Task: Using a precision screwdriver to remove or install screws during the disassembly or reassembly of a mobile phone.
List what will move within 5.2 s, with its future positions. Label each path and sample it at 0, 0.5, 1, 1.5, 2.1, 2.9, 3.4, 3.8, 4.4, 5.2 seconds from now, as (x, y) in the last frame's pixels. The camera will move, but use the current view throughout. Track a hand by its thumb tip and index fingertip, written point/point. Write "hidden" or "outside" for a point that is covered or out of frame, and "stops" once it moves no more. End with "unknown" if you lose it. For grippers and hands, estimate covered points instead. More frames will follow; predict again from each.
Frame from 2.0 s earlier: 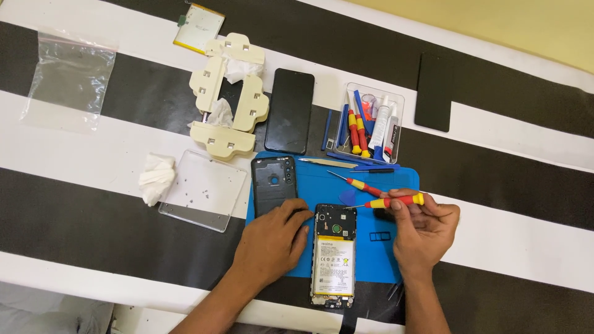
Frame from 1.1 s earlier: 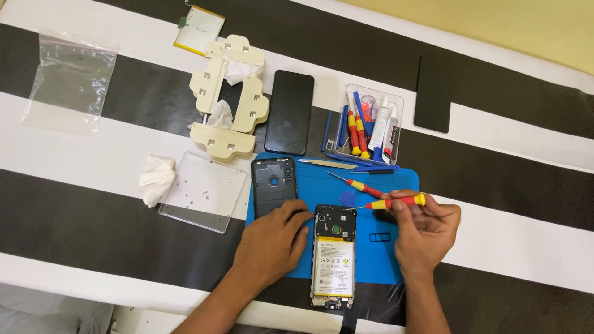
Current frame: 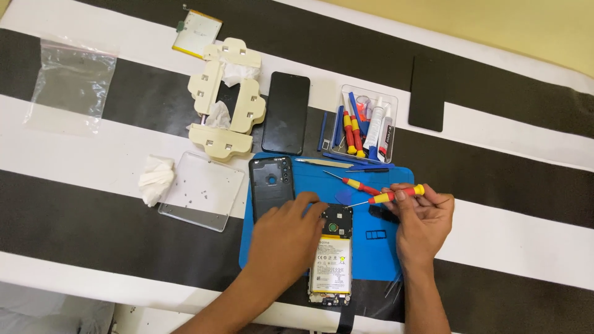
red and yellow precision screwdriver: (394, 196) (399, 200) (404, 214) (402, 218) (400, 221) (402, 209) (389, 206) (390, 206) (397, 205) (396, 204)
left hand: (322, 223)/(325, 208) (338, 206)/(339, 205) (340, 210)/(346, 216) (339, 211)/(342, 220) (339, 210)/(344, 218) (341, 200)/(342, 200) (342, 205)/(343, 201) (339, 218)/(344, 210) (346, 217)/(343, 209) (330, 193)/(331, 186)
right hand: (402, 193)/(422, 191) (405, 198)/(430, 192) (412, 215)/(444, 218) (409, 220)/(441, 226) (401, 226)/(438, 223) (405, 216)/(441, 214) (390, 213)/(419, 208) (392, 213)/(419, 208) (401, 211)/(429, 205) (396, 210)/(425, 203)

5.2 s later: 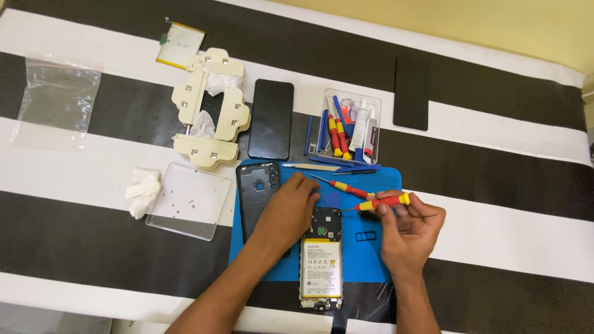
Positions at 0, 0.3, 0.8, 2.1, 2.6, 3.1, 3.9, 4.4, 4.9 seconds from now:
red and yellow precision screwdriver: (381, 203) (381, 203) (387, 205) (393, 214) (389, 218) (389, 219) (383, 224) (387, 213) (385, 209)
left hand: (317, 195)/(319, 189) (319, 205)/(322, 194) (322, 200)/(327, 197) (323, 212)/(330, 215) (322, 214)/(331, 217) (321, 216)/(332, 217) (321, 214)/(332, 216) (331, 210)/(335, 212) (328, 204)/(331, 200)
right hand: (382, 209)/(409, 201) (383, 208)/(410, 201) (391, 210)/(421, 205) (400, 218)/(434, 222) (392, 222)/(427, 223) (391, 223)/(427, 228) (381, 227)/(417, 234) (391, 217)/(424, 221) (387, 215)/(421, 213)

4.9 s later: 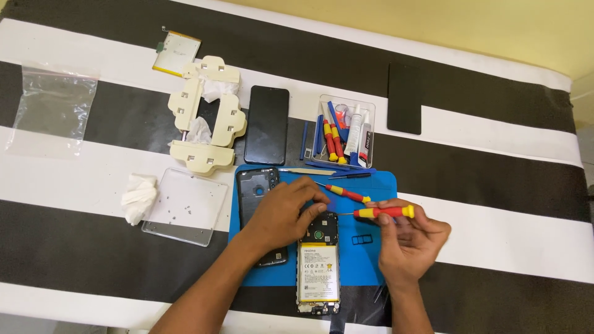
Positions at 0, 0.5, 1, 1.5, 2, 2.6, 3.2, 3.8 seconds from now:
red and yellow precision screwdriver: (381, 212) (360, 214) (358, 213) (365, 212) (379, 211) (393, 217) (394, 220) (396, 221)
left hand: (324, 208)/(327, 204) (321, 204)/(321, 195) (321, 205)/(324, 196) (317, 213)/(327, 204) (326, 220)/(326, 217) (330, 215)/(329, 217) (334, 216)/(334, 219) (334, 216)/(334, 218)
right hand: (383, 218)/(415, 216) (360, 222)/(384, 214) (358, 220)/(382, 213) (368, 217)/(394, 214) (383, 215)/(411, 210) (400, 221)/(434, 221) (401, 225)/(435, 224) (403, 225)/(437, 229)

